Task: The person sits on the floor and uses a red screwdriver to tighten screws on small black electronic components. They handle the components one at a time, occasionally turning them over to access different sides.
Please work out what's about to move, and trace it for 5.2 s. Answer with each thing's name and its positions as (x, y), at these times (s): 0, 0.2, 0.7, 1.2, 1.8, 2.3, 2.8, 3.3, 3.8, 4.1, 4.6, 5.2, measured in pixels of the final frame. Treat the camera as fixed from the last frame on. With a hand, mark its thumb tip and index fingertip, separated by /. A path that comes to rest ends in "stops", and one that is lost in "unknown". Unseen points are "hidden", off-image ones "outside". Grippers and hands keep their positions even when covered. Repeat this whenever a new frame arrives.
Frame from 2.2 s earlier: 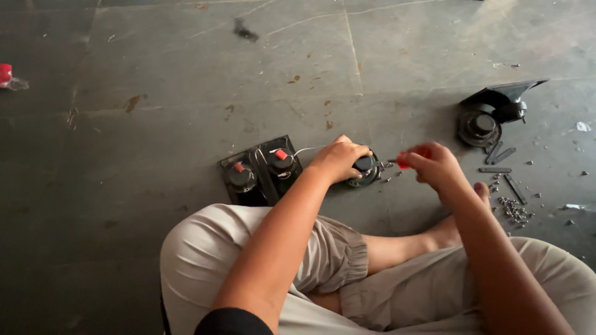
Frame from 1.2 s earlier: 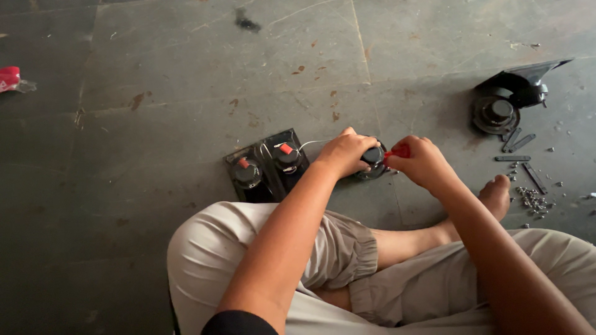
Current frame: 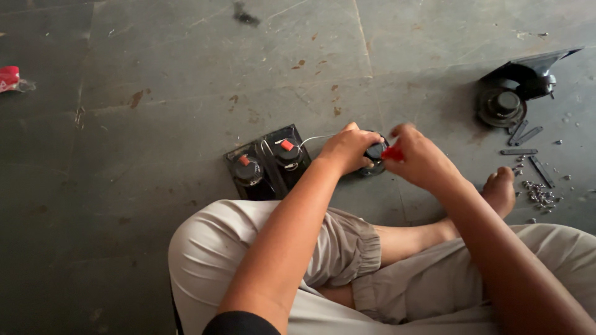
red stubby screwdriver: (392, 154) (395, 159) (395, 151) (401, 147) (399, 148) (399, 143) (396, 143) (396, 143) (395, 143) (399, 145) (398, 150) (408, 141)
round black speaker driver: (373, 154) (377, 155) (379, 152) (380, 151) (380, 152) (379, 152) (381, 150) (382, 151) (380, 150) (383, 150) (383, 150) (393, 143)
left hand: (368, 167)/(381, 141) (371, 167)/(382, 142) (372, 164)/(385, 139) (374, 162)/(387, 137) (376, 162)/(388, 138) (374, 164)/(385, 138) (378, 161)/(388, 137) (379, 160)/(390, 137) (378, 161)/(387, 139) (378, 160)/(389, 136) (376, 160)/(389, 138) (386, 151)/(402, 130)
right hand: (389, 160)/(395, 137) (402, 159)/(395, 142) (401, 143)/(417, 141) (397, 144)/(403, 140) (397, 160)/(392, 139) (391, 152)/(391, 134) (389, 146)/(390, 138) (392, 148)/(398, 137) (392, 146)/(391, 132) (396, 134)/(415, 140) (399, 140)/(419, 137) (404, 130)/(424, 129)

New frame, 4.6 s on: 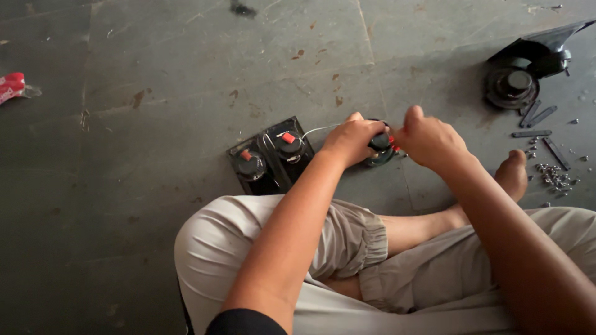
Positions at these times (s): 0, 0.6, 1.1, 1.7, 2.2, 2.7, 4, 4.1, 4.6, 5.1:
red stubby screwdriver: (395, 144) (405, 134) (400, 140) (401, 140) (401, 136) (407, 131) (401, 135) (398, 143) (413, 129) (425, 133)
round black speaker driver: (379, 145) (389, 137) (385, 143) (384, 142) (384, 142) (386, 143) (381, 148) (381, 148) (393, 147) (404, 151)
left hand: (371, 156)/(385, 132) (382, 146)/(397, 122) (378, 151)/(390, 129) (378, 152)/(388, 129) (380, 152)/(389, 126) (381, 152)/(390, 130) (374, 158)/(382, 135) (374, 157)/(384, 133) (387, 155)/(395, 130) (399, 160)/(407, 135)
right hand: (395, 134)/(417, 129) (400, 123)/(422, 120) (402, 126)/(426, 127) (401, 125)/(425, 127) (393, 128)/(401, 122) (393, 139)/(402, 118) (392, 141)/(410, 135) (395, 134)/(397, 126) (401, 133)/(419, 114) (409, 145)/(422, 117)

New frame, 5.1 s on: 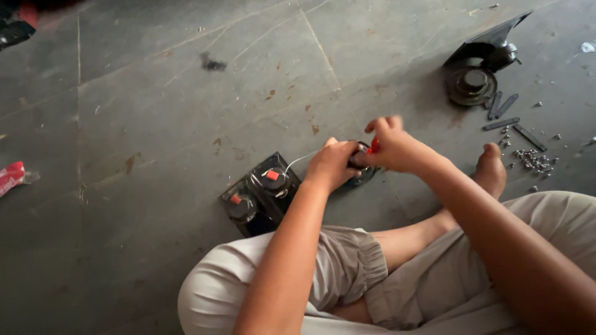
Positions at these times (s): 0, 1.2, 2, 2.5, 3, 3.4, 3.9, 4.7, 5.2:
red stubby screwdriver: (374, 146) (360, 164) (365, 153) (373, 151) (386, 147) (377, 177) (371, 187) (360, 194) (369, 205)
round black speaker driver: (359, 166) (344, 169) (351, 160) (352, 163) (350, 162) (347, 163) (347, 164) (348, 160) (342, 155)
left hand: (357, 175)/(359, 151) (341, 181)/(344, 155) (350, 169)/(350, 144) (352, 161)/(349, 145) (349, 154)/(341, 142) (345, 154)/(337, 145) (349, 158)/(336, 146) (347, 148)/(336, 149) (333, 141)/(330, 147)
right hand: (361, 160)/(370, 132) (355, 151)/(377, 147) (367, 151)/(374, 145) (373, 147)/(380, 142) (381, 152)/(396, 146) (379, 184)/(378, 176) (375, 197)/(374, 184) (366, 203)/(359, 191) (364, 206)/(368, 200)

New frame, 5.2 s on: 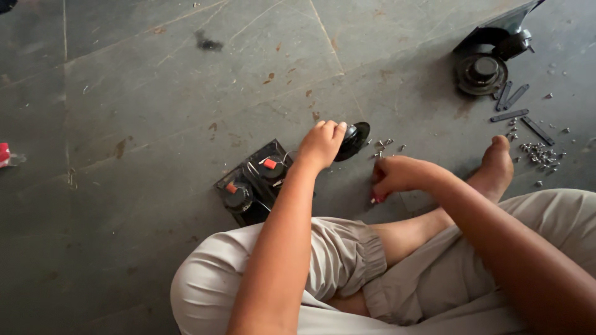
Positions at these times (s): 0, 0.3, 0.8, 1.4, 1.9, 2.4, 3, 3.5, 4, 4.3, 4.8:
red stubby screwdriver: (378, 194) (376, 189) (376, 189) (376, 189) (376, 189) (391, 172) (370, 140) (365, 139) (362, 138) stops
round black speaker driver: (351, 140) (346, 140) (339, 149) (337, 153) (338, 156) (344, 158) (346, 155) (344, 153) stops
left hand: (342, 124)/(337, 130) (336, 124)/(331, 132) (338, 132)/(325, 142) (344, 159)/(325, 141) (342, 166)/(326, 142) (344, 170)/(332, 144) (346, 168)/(334, 142) (343, 166)/(331, 142) stops
right hand: (374, 195)/(377, 188) (366, 133)/(368, 144) (351, 147)/(349, 152) (350, 164)/(351, 165) (375, 161)/(408, 163) (385, 160)/(398, 167) (367, 144)/(378, 129) (361, 142)/(373, 127) (359, 142)/(371, 124) stops

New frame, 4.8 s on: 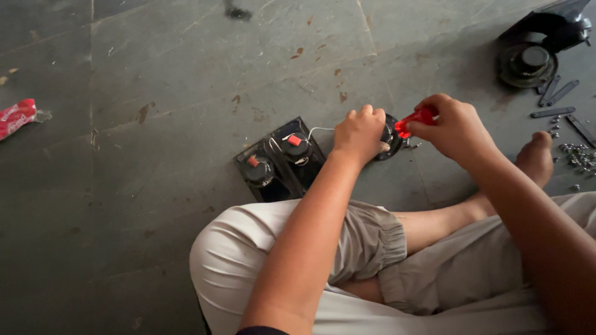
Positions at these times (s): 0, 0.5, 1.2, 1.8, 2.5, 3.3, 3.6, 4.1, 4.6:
red stubby screwdriver: (413, 122) (414, 120) (395, 133) (401, 120) (402, 117) (406, 113) (403, 115) (400, 113) (398, 111)
right hand: (411, 127)/(423, 108) (409, 125)/(424, 109) (397, 124)/(414, 116) (398, 112)/(413, 109) (398, 137)/(392, 112) (396, 136)/(400, 106) (397, 115)/(413, 113) (394, 117)/(403, 100) (393, 129)/(390, 109)

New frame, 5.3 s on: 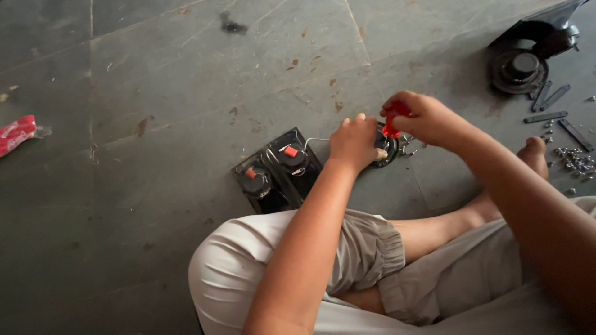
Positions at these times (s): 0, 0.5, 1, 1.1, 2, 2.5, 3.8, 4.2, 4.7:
red stubby screwdriver: (394, 119) (390, 118) (389, 115) (389, 116) (390, 119) (467, 86) (458, 190) stops
round black speaker driver: (384, 145) (382, 145) (383, 145) (383, 145) (385, 146) (381, 145) (416, 136) (420, 127) (426, 134)
left hand: (384, 156)/(372, 130) (382, 155)/(370, 128) (383, 154)/(371, 128) (383, 155)/(372, 128) (385, 155)/(372, 128) (387, 152)/(367, 131) (421, 152)/(410, 120) (422, 135)/(406, 115) (418, 118)/(409, 128)
right hand: (395, 122)/(390, 106) (389, 132)/(381, 106) (389, 130)/(386, 103) (382, 127)/(382, 100) (385, 135)/(381, 95) (457, 94)/(476, 63) (430, 146)/(426, 131) (431, 147)/(425, 126) (437, 152)/(440, 104)

